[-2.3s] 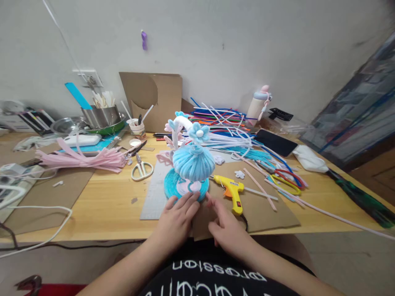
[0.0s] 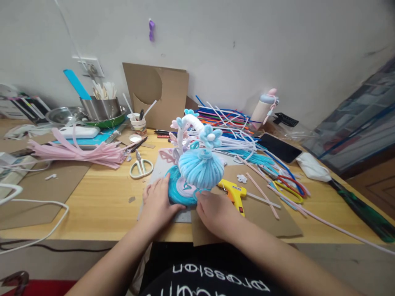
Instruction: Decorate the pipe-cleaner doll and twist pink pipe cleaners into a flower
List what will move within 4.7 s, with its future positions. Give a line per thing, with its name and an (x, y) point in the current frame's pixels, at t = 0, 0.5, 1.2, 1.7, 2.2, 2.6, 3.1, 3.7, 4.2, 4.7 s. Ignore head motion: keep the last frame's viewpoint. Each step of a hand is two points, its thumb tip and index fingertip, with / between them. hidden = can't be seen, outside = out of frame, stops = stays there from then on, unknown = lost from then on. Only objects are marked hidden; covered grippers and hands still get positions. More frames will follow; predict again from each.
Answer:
blue pipe-cleaner doll ornament on a round base: (196, 168) (187, 156) (185, 159) (182, 159) (185, 162) stops
left hand: (181, 204)/(171, 175) (182, 186)/(186, 184) (189, 186)/(187, 187) (168, 178)/(172, 178) (185, 187)/(183, 188) (166, 178)/(165, 183) (155, 182)/(154, 199) (168, 194)/(173, 188) (174, 191)/(178, 185) (178, 180)/(178, 184)
right hand: (199, 201)/(199, 204) (193, 201)/(188, 191) (257, 211)/(248, 215) (266, 217)/(258, 218) (262, 221)/(254, 222) (261, 222)/(254, 223) (211, 214)/(200, 210) (181, 187)/(181, 191) (190, 184)/(197, 195) (230, 192)/(220, 202)

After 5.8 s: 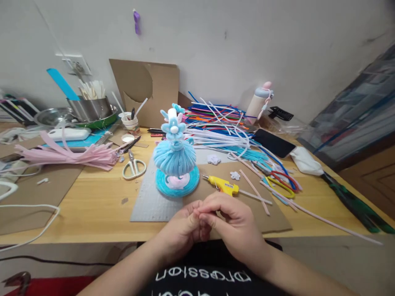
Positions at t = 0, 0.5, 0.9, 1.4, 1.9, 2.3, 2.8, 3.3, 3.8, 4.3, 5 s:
right hand: (202, 214)/(199, 215) (212, 198)/(213, 211) (196, 228)/(197, 225) (205, 219)/(206, 220) (212, 196)/(214, 210) (213, 176)/(217, 187) (233, 192)/(232, 200) (206, 204)/(207, 205) (201, 207)/(193, 206) (208, 201)/(186, 205) (197, 217)/(181, 206)

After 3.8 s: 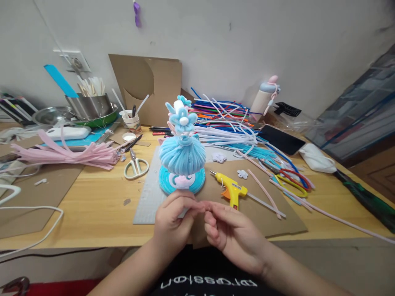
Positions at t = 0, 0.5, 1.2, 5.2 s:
left hand: (198, 207)/(203, 209) (186, 203)/(187, 210) (193, 204)/(190, 211) unknown
right hand: (212, 208)/(202, 208) (219, 202)/(195, 207) (208, 220)/(189, 208) unknown

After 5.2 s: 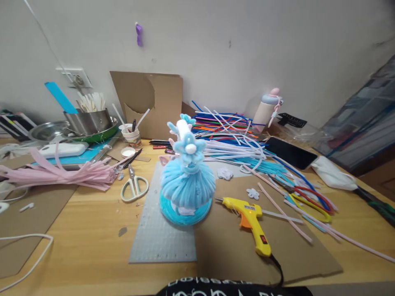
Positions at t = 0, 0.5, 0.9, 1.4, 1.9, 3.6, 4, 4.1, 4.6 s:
blue pipe-cleaner doll ornament on a round base: (187, 181) (187, 181) (187, 181) (187, 181) (187, 162) (186, 159) stops
yellow hot glue gun: (248, 216) (248, 216) (248, 216) (248, 216) (248, 216) hidden (62, 235) (58, 228) (65, 210)
flat brown cardboard work sheet: (259, 230) (259, 230) (259, 230) (253, 224) (233, 209) (218, 210) stops
white-handled scissors: (134, 186) (134, 186) (134, 186) (134, 186) (134, 186) (134, 186) (131, 184) (132, 182) (143, 167)

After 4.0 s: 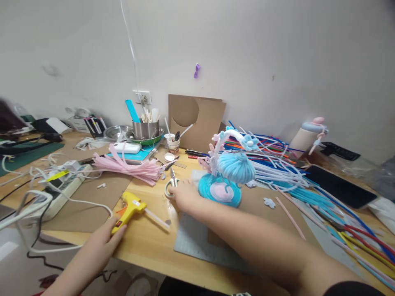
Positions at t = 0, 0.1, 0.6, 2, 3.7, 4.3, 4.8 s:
yellow hot glue gun: (130, 209) (126, 203) (131, 191) stops
white-handled scissors: (173, 183) (173, 181) (181, 170) stops
left hand: (125, 224)/(124, 224) (125, 218)/(125, 219) (132, 203)/(124, 199) (216, 208)/(211, 173) (225, 202)/(232, 202) stops
right hand: (174, 196)/(172, 195) (174, 192)/(172, 193) (183, 211)/(179, 199) unknown

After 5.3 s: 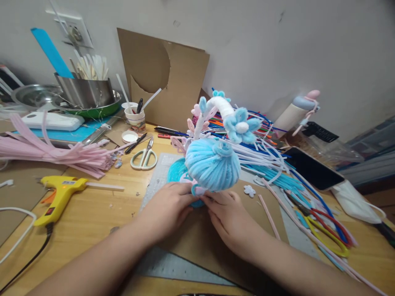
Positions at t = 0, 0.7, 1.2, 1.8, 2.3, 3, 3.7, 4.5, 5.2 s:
blue pipe-cleaner doll ornament on a round base: (207, 163) (207, 162) (204, 164) (203, 165) (199, 159) (220, 165) (199, 154) (188, 166) (189, 161)
left hand: (193, 207)/(207, 198) (193, 198)/(199, 198) (195, 203)/(207, 198) (193, 209)/(212, 197) (173, 190)/(170, 176) (194, 180)/(188, 168) (189, 188)/(194, 182) (182, 198)/(190, 196) (181, 192)/(191, 189)
right hand: (212, 209)/(198, 198) (211, 210)/(198, 198) (220, 208)/(205, 199) (220, 206)/(206, 203) (211, 201)/(221, 165) (211, 205)/(213, 182) (244, 185)/(233, 181) (237, 220)/(225, 217) (239, 207)/(226, 197)

